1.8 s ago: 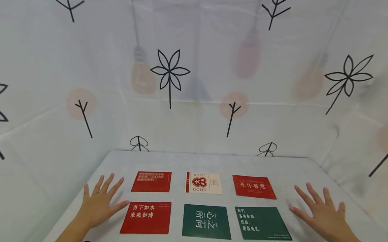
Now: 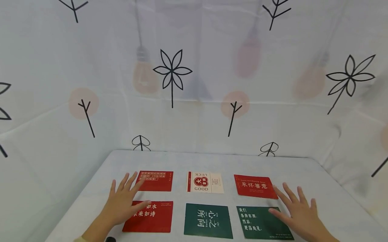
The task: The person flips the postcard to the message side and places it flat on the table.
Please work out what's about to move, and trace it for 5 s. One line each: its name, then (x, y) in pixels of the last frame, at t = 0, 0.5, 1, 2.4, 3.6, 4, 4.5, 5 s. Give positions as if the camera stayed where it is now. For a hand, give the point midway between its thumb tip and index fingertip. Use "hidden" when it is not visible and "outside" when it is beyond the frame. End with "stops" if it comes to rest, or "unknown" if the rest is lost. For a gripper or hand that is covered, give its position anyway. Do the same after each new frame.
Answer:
left hand: (151, 191) (157, 192) (161, 193) (177, 201) (190, 212) (192, 216) stops
right hand: (278, 200) (272, 200) (266, 199) (244, 205) (230, 216) (230, 221) stops

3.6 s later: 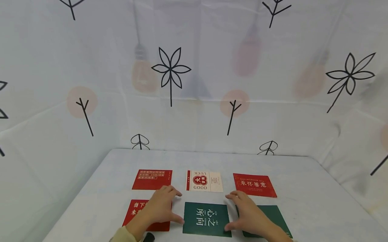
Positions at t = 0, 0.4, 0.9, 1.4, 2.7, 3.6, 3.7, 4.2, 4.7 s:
green postcard with four large characters: (207, 219) (207, 219) (207, 219) (207, 219) (206, 215) (205, 206) (206, 206) (206, 204) (207, 203)
right hand: (229, 215) (229, 220) (230, 222) (231, 220) (232, 210) (231, 208) (231, 208) (233, 206) (234, 203)

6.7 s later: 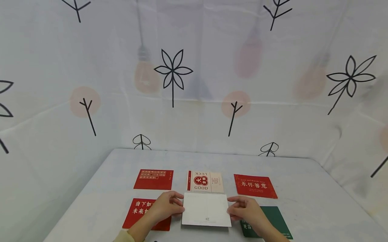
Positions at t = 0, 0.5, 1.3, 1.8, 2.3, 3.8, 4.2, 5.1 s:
green postcard with four large characters: (206, 209) (206, 215) (205, 217) stops
left hand: (190, 205) (189, 210) (190, 212) (190, 212) (189, 205) (191, 188) (191, 185) (192, 181)
right hand: (232, 205) (232, 211) (231, 215) (232, 215) (233, 209) (231, 191) (229, 188) (227, 182)

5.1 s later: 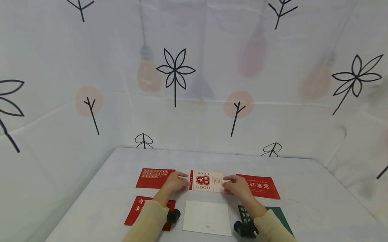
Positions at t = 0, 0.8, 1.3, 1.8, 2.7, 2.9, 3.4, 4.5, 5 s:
left hand: (194, 181) (194, 178) (194, 178) (195, 177) (195, 173) (195, 173) (194, 172) (194, 174) (194, 176)
right hand: (229, 182) (232, 178) (232, 179) (232, 179) (233, 176) (235, 175) (235, 174) (232, 175) (232, 176)

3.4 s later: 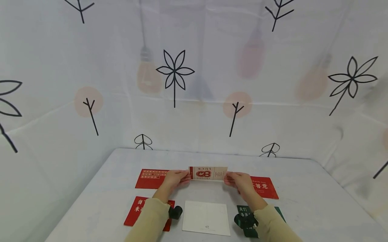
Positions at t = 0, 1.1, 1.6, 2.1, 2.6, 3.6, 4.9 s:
cream GOOD LUCK postcard: (208, 173) (206, 175) (206, 176) (206, 178) (206, 181) stops
left hand: (193, 173) (193, 174) (193, 176) (193, 178) (193, 181) (192, 182) (200, 180)
right hand: (233, 174) (231, 175) (231, 176) (230, 180) (229, 183) (228, 185) (237, 181)

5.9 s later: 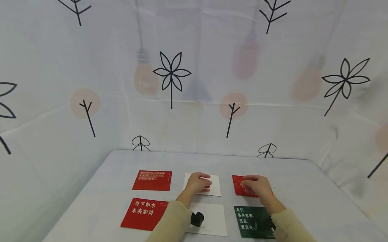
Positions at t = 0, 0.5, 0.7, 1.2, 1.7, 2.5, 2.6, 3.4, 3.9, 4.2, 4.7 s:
red postcard with one row of four large characters: (249, 187) (249, 187) (249, 187) (249, 187) (249, 187) (251, 185) (251, 184) (252, 183) (253, 179) stops
left hand: (217, 182) (224, 182) (227, 182) (233, 184) (236, 183) (240, 182) (241, 182) (242, 181) stops
right hand: (251, 181) (257, 182) (261, 182) (269, 182) (275, 183) (280, 183) (280, 183) (278, 185) (280, 181) stops

